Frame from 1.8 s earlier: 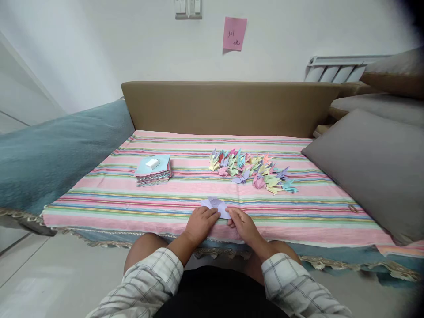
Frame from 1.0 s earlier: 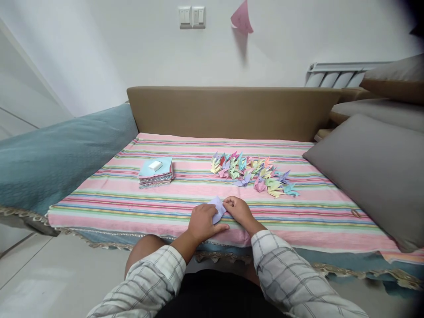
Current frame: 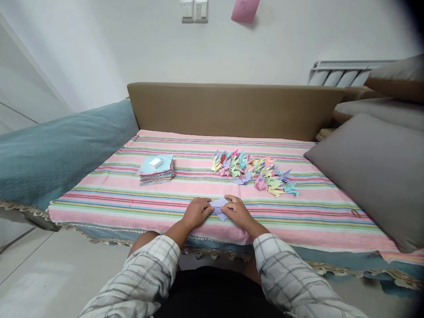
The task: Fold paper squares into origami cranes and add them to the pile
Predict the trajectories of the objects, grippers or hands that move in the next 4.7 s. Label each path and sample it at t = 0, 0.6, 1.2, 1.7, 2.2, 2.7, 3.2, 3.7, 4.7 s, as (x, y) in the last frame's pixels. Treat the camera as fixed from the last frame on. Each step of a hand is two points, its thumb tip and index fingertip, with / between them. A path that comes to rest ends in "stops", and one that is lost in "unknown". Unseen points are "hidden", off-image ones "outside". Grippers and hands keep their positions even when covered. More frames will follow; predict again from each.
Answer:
left hand: (213, 208)/(213, 212) (213, 210)/(211, 213) (216, 213)/(211, 212) (216, 217)/(216, 213) (218, 215)/(215, 214) (217, 219)/(216, 213) (216, 211)/(214, 213) (213, 213)/(210, 213) (197, 208)/(201, 206)

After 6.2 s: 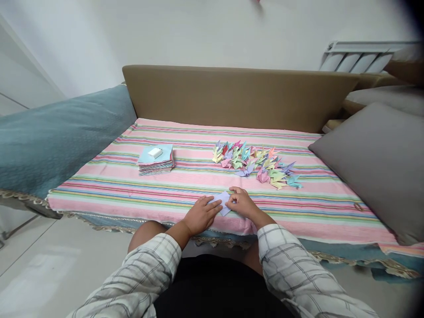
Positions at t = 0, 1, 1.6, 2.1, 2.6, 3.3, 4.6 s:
left hand: (215, 216)/(224, 208) (216, 218)/(224, 208) (215, 217)/(224, 208) (216, 217)/(224, 208) (212, 216)/(220, 209) (211, 218)/(213, 205) (222, 223)/(224, 198)
right hand: (227, 204)/(228, 206) (233, 205)/(234, 204) (225, 217)/(223, 205) (236, 212)/(234, 205) (220, 223)/(220, 203) (222, 221)/(220, 204) (224, 219)/(224, 202)

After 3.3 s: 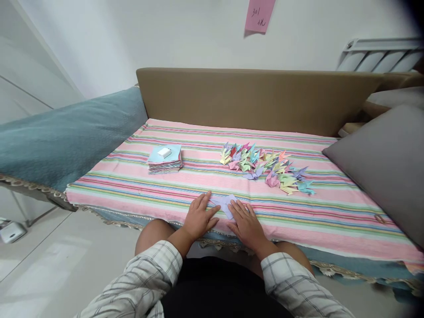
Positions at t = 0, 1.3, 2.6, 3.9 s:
lavender origami paper: (225, 206) (230, 208) (232, 190) (217, 202)
left hand: (217, 219)/(220, 207) (228, 225)/(231, 200) (224, 199)/(223, 190) (211, 192)/(214, 184)
right hand: (228, 223)/(227, 206) (231, 221)/(231, 204) (235, 196)/(231, 194) (225, 203)/(223, 201)

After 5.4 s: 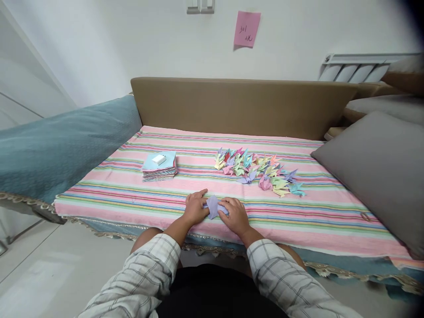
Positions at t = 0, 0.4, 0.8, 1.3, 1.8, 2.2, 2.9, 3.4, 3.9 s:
lavender origami paper: (213, 207) (215, 207) (215, 207) (215, 207) (216, 205) (219, 205) (223, 207) stops
left hand: (209, 209)/(213, 204) (211, 211)/(213, 207) (214, 212)/(215, 207) (217, 222)/(217, 209) (218, 216)/(219, 201) (219, 211)/(219, 202) (223, 212)/(221, 208) (219, 210)/(218, 209) (220, 210)/(221, 204)
right hand: (219, 211)/(218, 203) (219, 212)/(218, 202) (220, 211)/(218, 202) (220, 211)/(218, 202) (221, 210)/(219, 206) (223, 210)/(222, 207) (227, 208)/(227, 204) (225, 209)/(226, 212) (227, 205)/(228, 199)

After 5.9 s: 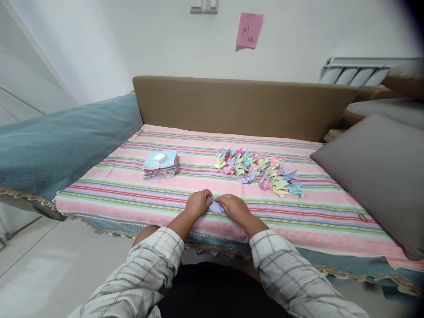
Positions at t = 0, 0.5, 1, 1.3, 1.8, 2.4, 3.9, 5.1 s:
left hand: (210, 201)/(211, 198) (206, 201)/(210, 201) (205, 203)/(212, 204) (199, 202)/(207, 203) (203, 210)/(209, 197) (207, 209)/(207, 206) (197, 200)/(203, 195) (217, 231)/(223, 211)
right hand: (220, 203)/(214, 200) (220, 204)/(212, 201) (218, 205)/(212, 204) (218, 205)/(212, 204) (213, 205)/(212, 205) (215, 206)/(212, 207) (215, 208)/(215, 210) (228, 209)/(227, 206)

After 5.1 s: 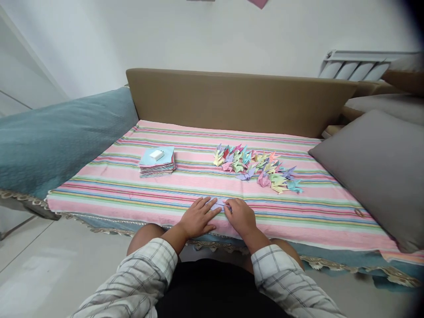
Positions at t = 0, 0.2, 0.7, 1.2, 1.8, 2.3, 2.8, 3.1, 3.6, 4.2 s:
right hand: (226, 206)/(225, 204) (227, 205)/(225, 206) (231, 213)/(226, 207) (228, 213)/(227, 209) (223, 208)/(223, 209) (227, 208)/(229, 208) (226, 206)/(223, 204) (230, 207)/(226, 206) (235, 210)/(229, 209) (231, 199)/(230, 211)

